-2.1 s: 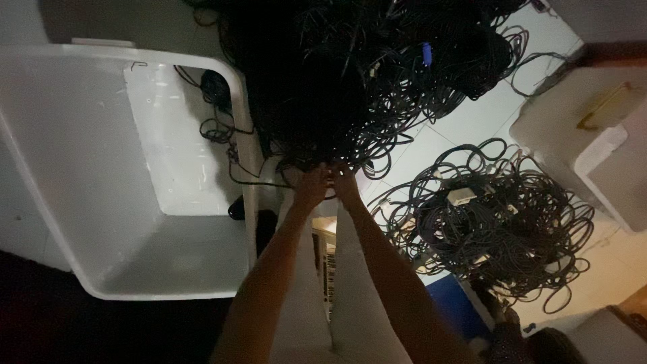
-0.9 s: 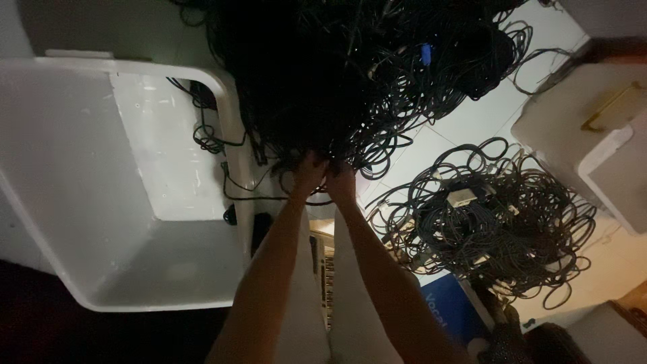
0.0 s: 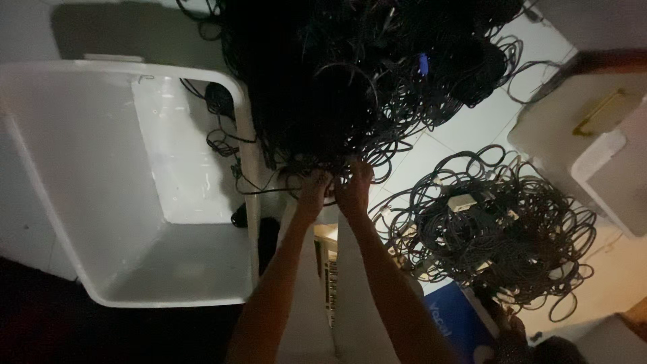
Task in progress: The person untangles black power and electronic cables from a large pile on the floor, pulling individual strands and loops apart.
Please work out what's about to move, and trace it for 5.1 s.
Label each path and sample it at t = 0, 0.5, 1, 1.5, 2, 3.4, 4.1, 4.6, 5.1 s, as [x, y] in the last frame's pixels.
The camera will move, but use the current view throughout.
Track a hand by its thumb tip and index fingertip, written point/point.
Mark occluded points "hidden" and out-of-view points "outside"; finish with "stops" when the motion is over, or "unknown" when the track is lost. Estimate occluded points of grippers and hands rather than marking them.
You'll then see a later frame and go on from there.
bunch of tangled black cables: [332, 178] [325, 210] [324, 254] [329, 289] [324, 322] outside outside outside outside
left hand: [328, 180]/[326, 187] [320, 205]/[320, 211] [326, 252]/[324, 244] [326, 274]/[331, 256] [336, 253]/[337, 228] [322, 357]/[326, 329] [262, 317]/[265, 296] [345, 312]/[347, 313] outside
right hand: [342, 178]/[349, 162] [335, 224]/[332, 221] [325, 252]/[316, 230] [330, 261]/[334, 254] outside outside outside outside outside

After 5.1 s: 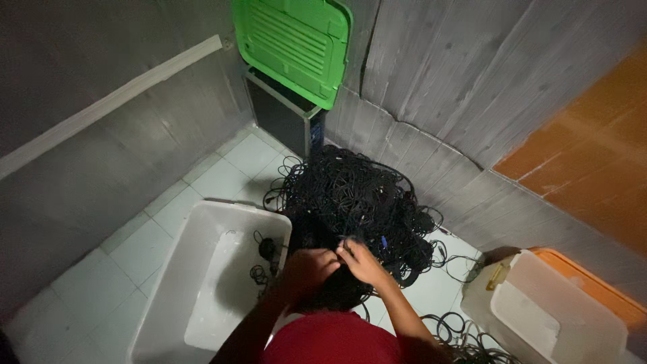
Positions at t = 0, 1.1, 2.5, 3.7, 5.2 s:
bunch of tangled black cables: [336, 271] [334, 264] [335, 255] [332, 263] [339, 280]
left hand: [338, 266]/[334, 262] [329, 239]/[326, 245] [345, 269]/[340, 265] [328, 243]/[329, 245] [342, 277]/[335, 277]
right hand: [341, 248]/[342, 253] [345, 241]/[341, 256] [341, 231]/[333, 234] [344, 256]/[334, 262] [350, 261]/[344, 264]

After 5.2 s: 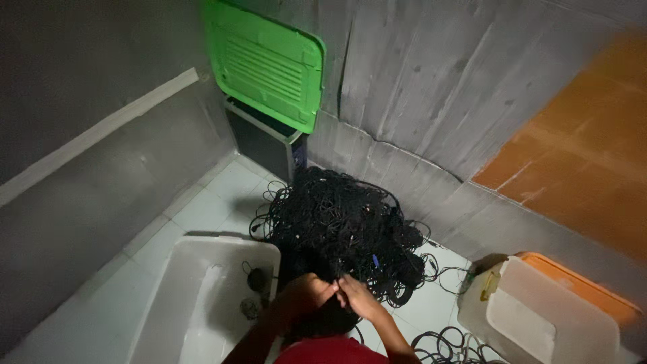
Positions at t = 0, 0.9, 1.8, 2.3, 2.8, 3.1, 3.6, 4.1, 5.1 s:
bunch of tangled black cables: [332, 297] [331, 293] [333, 292] [337, 310] [315, 291] [308, 287] [312, 298] [313, 303] [315, 290]
left hand: [334, 294]/[328, 294] [328, 277]/[332, 284] [329, 309]/[322, 312] [335, 289]/[330, 292] [316, 289]/[314, 293] [304, 303]/[303, 308] [304, 301]/[302, 307] [311, 292]/[314, 297] [311, 283]/[318, 291]
right hand: [342, 277]/[336, 280] [338, 283]/[327, 278] [340, 273]/[344, 270] [344, 295]/[337, 319] [320, 278]/[314, 278] [307, 275]/[305, 270] [323, 306]/[323, 302] [319, 298]/[316, 301] [317, 277]/[310, 284]

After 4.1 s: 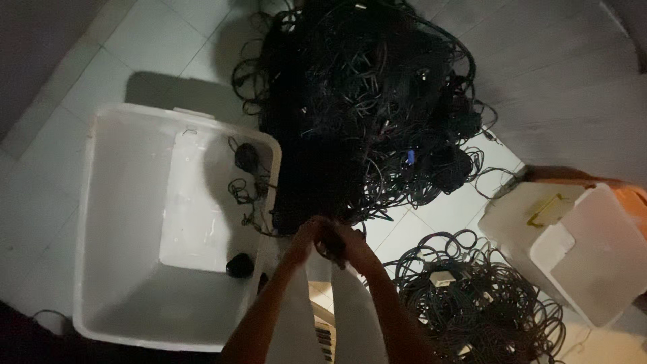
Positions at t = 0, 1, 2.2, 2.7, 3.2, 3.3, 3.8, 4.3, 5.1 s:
bunch of tangled black cables: [330, 239] [336, 231] [292, 211] [277, 207] [285, 210] [301, 208] [329, 214] [329, 220] [333, 223]
left hand: [328, 224]/[331, 227] [331, 218]/[339, 226] [279, 206]/[279, 200] [261, 192]/[265, 193] [271, 201]/[272, 201] [287, 205]/[287, 204] [331, 213]/[326, 197] [327, 217]/[321, 208] [332, 229]/[332, 221]
right hand: [340, 237]/[334, 235] [343, 218]/[330, 225] [294, 207]/[296, 203] [272, 199]/[269, 184] [298, 202]/[295, 194] [315, 205]/[314, 195] [334, 220]/[334, 210] [338, 233]/[344, 223] [341, 227]/[344, 211]

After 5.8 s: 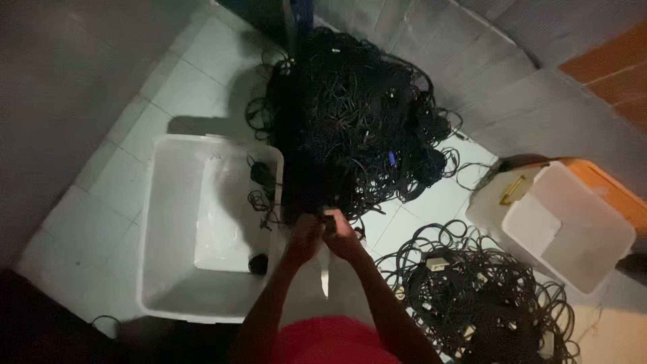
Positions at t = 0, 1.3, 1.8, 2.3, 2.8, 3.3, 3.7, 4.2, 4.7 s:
bunch of tangled black cables: [323, 216] [328, 224] [334, 221] [327, 225] [328, 224] [326, 224] [335, 230] [331, 221] [333, 228]
left hand: [322, 231]/[325, 223] [323, 195]/[321, 200] [326, 177]/[330, 190] [298, 186]/[305, 203] [297, 199]/[308, 215] [299, 191]/[305, 205] [337, 225]/[334, 210] [322, 221]/[315, 218] [326, 241]/[317, 246]
right hand: [322, 230]/[326, 218] [337, 209]/[337, 217] [345, 194]/[341, 191] [337, 219]/[329, 213] [331, 219]/[328, 214] [337, 225]/[341, 237] [367, 198]/[357, 207] [360, 188]/[342, 193] [353, 208]/[334, 200]

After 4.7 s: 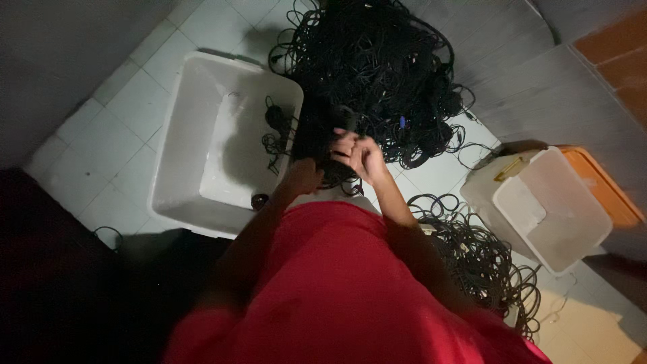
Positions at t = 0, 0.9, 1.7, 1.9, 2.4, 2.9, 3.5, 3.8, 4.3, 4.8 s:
bunch of tangled black cables: [332, 160] [326, 156] [326, 138] [328, 147] [324, 131] [322, 126] [328, 138] [330, 123] [345, 89] [400, 14]
left hand: [322, 174]/[314, 178] [308, 159]/[307, 148] [339, 142]/[342, 147] [335, 141]/[334, 151] [331, 136]/[331, 132] [328, 139]/[327, 137] [326, 130]/[325, 142] [327, 111]/[325, 124] [347, 80]/[342, 70] [396, 27]/[391, 6]
right hand: [354, 140]/[337, 131] [338, 132]/[341, 148] [337, 127]/[334, 127] [341, 142]/[335, 129] [326, 139]/[326, 131] [332, 103]/[336, 97] [323, 136]/[332, 132] [325, 131]/[337, 128] [346, 97]/[356, 92] [405, 18]/[416, 2]

